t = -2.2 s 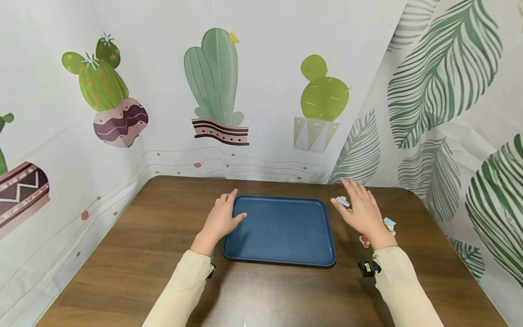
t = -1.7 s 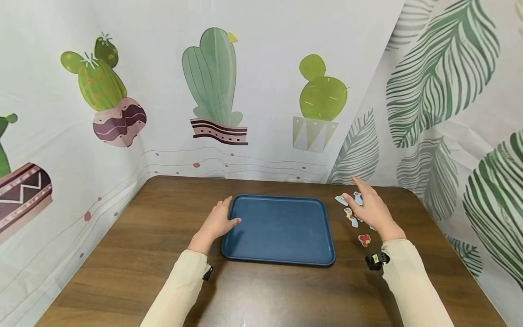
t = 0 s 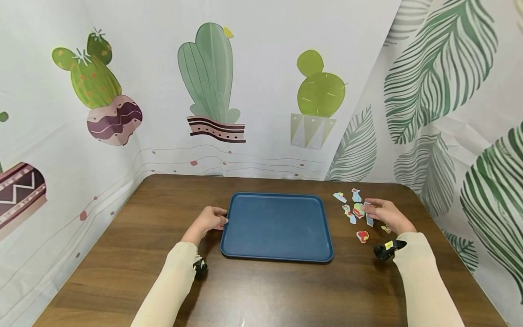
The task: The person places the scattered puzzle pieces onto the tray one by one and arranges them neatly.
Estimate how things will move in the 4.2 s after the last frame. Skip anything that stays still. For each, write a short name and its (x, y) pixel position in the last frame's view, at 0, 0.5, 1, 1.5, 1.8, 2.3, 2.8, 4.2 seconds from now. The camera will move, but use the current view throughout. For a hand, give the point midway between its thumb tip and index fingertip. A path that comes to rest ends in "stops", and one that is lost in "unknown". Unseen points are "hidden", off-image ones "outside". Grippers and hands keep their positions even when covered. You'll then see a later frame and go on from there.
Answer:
green and red puzzle piece: (358, 211) (359, 209) (359, 208) (358, 206) (350, 200) (339, 199) (322, 192) (254, 196)
right hand: (366, 205) (362, 210) (361, 208) (362, 203) (355, 198) (344, 194) (326, 188) (257, 194)

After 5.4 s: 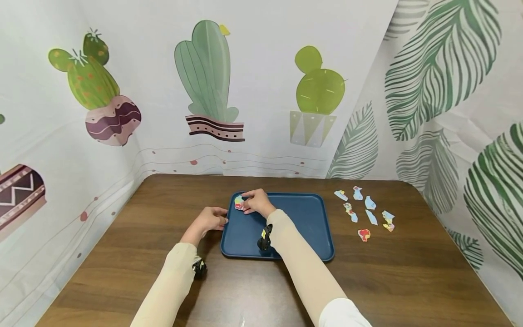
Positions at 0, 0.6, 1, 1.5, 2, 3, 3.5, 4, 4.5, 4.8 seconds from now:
right hand: (242, 202) (244, 200) (247, 196) (259, 186) (286, 180) (338, 189) (351, 200) (351, 210) stops

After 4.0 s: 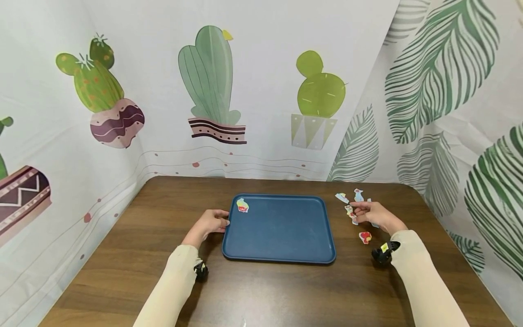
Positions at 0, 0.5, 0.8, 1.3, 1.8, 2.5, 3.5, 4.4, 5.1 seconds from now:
long blue and multicolored puzzle piece: (351, 215) (350, 214) (351, 214) (352, 213) (347, 208) (323, 197) (285, 194) (259, 202) (253, 205)
right hand: (353, 212) (352, 213) (352, 213) (354, 210) (350, 203) (326, 192) (289, 190) (262, 199) (255, 203)

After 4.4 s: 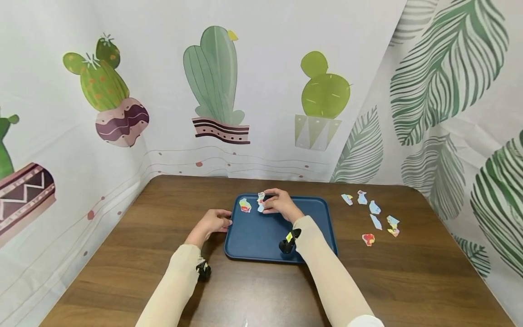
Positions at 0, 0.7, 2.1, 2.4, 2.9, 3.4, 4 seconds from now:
right hand: (264, 199) (258, 203) (261, 201) (271, 196) (296, 187) (327, 188) (352, 193)

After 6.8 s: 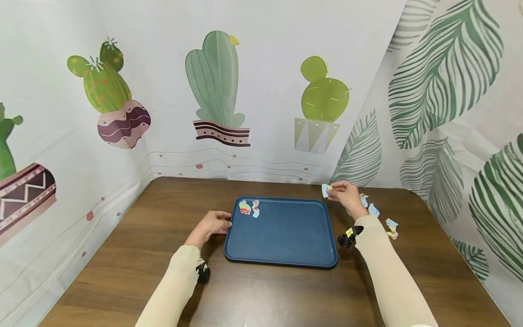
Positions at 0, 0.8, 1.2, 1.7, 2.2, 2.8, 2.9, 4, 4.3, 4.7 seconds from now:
light blue puzzle piece with yellow tip: (327, 191) (290, 192) (281, 196) (271, 202) (266, 206) stops
right hand: (331, 189) (293, 190) (283, 193) (272, 199) (268, 204) (268, 206) (268, 205) (275, 197) (289, 192) (313, 190)

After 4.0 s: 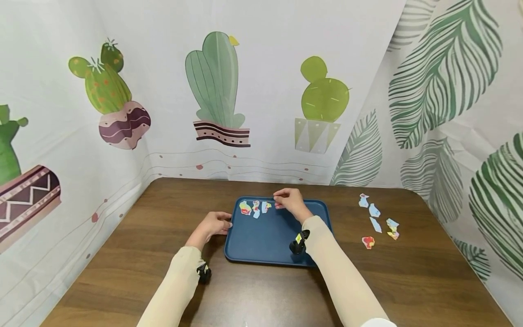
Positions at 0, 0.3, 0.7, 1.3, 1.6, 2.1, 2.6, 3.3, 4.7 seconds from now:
right hand: (276, 197) (290, 192) (314, 190) (344, 196) (353, 204) (369, 221) (371, 237) (369, 242) (371, 232)

